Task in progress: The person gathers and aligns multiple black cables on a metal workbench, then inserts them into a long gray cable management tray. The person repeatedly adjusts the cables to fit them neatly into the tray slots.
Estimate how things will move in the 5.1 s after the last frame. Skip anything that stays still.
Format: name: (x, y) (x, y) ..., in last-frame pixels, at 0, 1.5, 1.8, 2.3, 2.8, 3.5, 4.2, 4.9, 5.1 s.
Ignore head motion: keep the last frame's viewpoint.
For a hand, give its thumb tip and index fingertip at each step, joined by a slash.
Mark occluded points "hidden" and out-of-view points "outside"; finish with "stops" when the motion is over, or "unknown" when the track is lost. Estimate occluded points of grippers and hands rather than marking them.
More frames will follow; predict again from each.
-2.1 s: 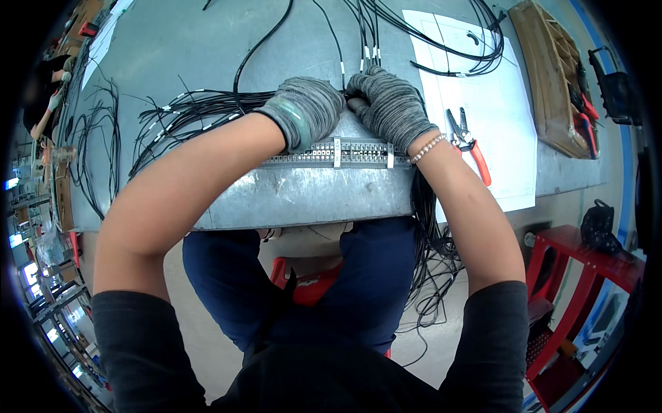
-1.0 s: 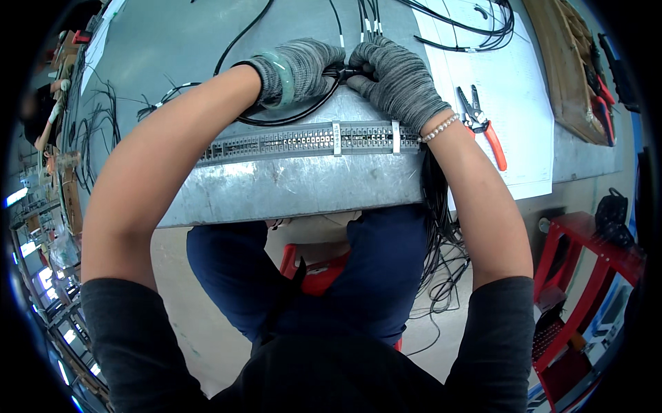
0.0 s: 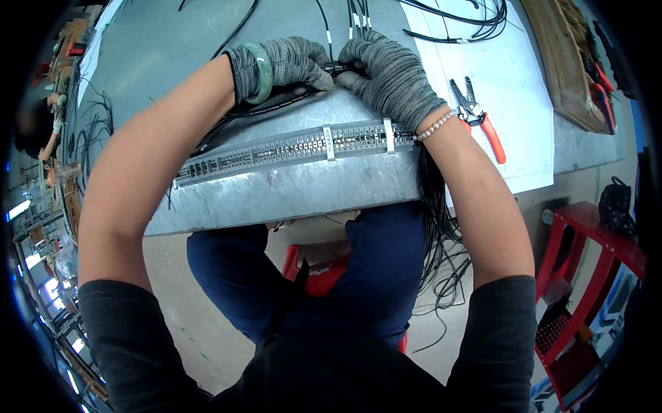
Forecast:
black spiral cable wrap: (240, 27) (352, 202) (319, 222) (338, 213) (351, 186) (369, 150) (349, 179) (339, 185) (328, 195)
left hand: (332, 89)/(327, 78) (319, 80)/(329, 68) (315, 72)/(328, 65) (313, 75)/(328, 60) (335, 73)/(337, 72) (324, 80)/(324, 66) (320, 78)/(322, 60) (311, 77)/(321, 56) (323, 77)/(323, 69)
right hand: (342, 76)/(346, 58) (385, 359)/(377, 335) (420, 271)/(432, 233) (322, 82)/(346, 71) (329, 99)/(336, 94) (346, 71)/(354, 55) (331, 74)/(344, 53) (334, 74)/(338, 54) (337, 73)/(346, 52)

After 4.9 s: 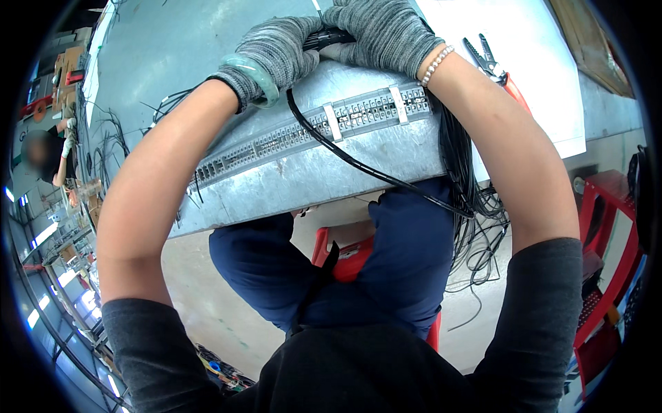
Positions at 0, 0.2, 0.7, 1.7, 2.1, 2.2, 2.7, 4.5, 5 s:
black cable bundle: (329, 38) (331, 38) (336, 35) (320, 48) (324, 50) (319, 52) (328, 46) (330, 42) (332, 35)
black spiral cable wrap: (357, 165) (344, 178) (350, 165) (368, 142) (149, 111) (132, 164) (217, 61) (225, 128) (226, 113)
left hand: (310, 55)/(319, 31) (320, 53)/(321, 44) (307, 49)/(323, 41) (301, 69)/(287, 54) (88, 202)/(89, 188) (89, 215)/(86, 204) (45, 240)/(49, 235) (306, 46)/(271, 55) (324, 57)/(316, 42)
right hand: (332, 47)/(333, 26) (335, 46)/(342, 23) (335, 46)/(352, 23) (330, 49)/(326, 35) (332, 46)/(324, 32) (329, 48)/(321, 36) (334, 47)/(330, 28) (332, 51)/(331, 33) (334, 46)/(326, 26)

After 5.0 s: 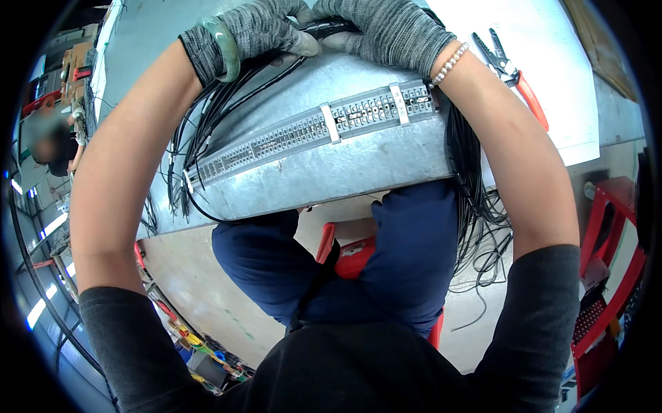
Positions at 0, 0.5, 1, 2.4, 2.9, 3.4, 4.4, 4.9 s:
black cable bundle: (331, 28) (329, 26) (327, 28) (322, 41) (325, 40) (329, 34) (327, 50) (343, 45)
black spiral cable wrap: (222, 112) (218, 117) (214, 108) (175, 40) (152, 49) (164, 48) (170, 41) (159, 52)
left hand: (322, 51)/(315, 36) (314, 48)/(310, 29) (287, 42)/(296, 24) unknown
right hand: (332, 40)/(325, 19) (331, 39)/(324, 20) (332, 39)/(326, 19) (323, 48)/(319, 27) (327, 47)/(324, 19) (328, 45)/(330, 18) (333, 55)/(325, 37) (397, 26)/outside

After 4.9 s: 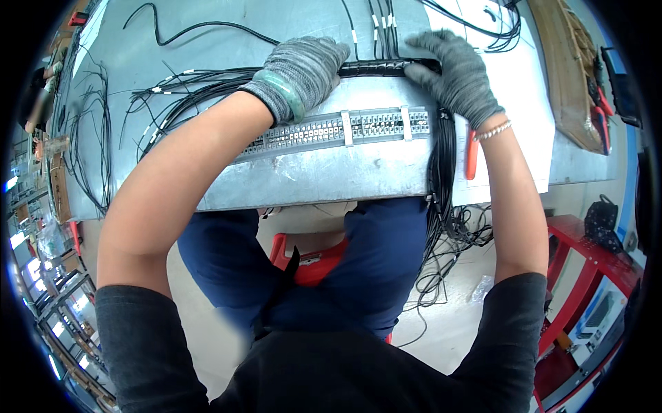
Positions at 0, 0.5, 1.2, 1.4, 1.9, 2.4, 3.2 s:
long gray slotted terminal rail: (317, 132) (317, 132) (320, 95) (322, 92) (318, 91) (325, 94) (326, 93)
right hand: (410, 66)/(414, 43) (377, 152)/(384, 88) (369, 111)/(373, 70) (368, 110)/(375, 71) (392, 104)/(423, 44) (399, 103)/(444, 58) (402, 100)/(439, 57)

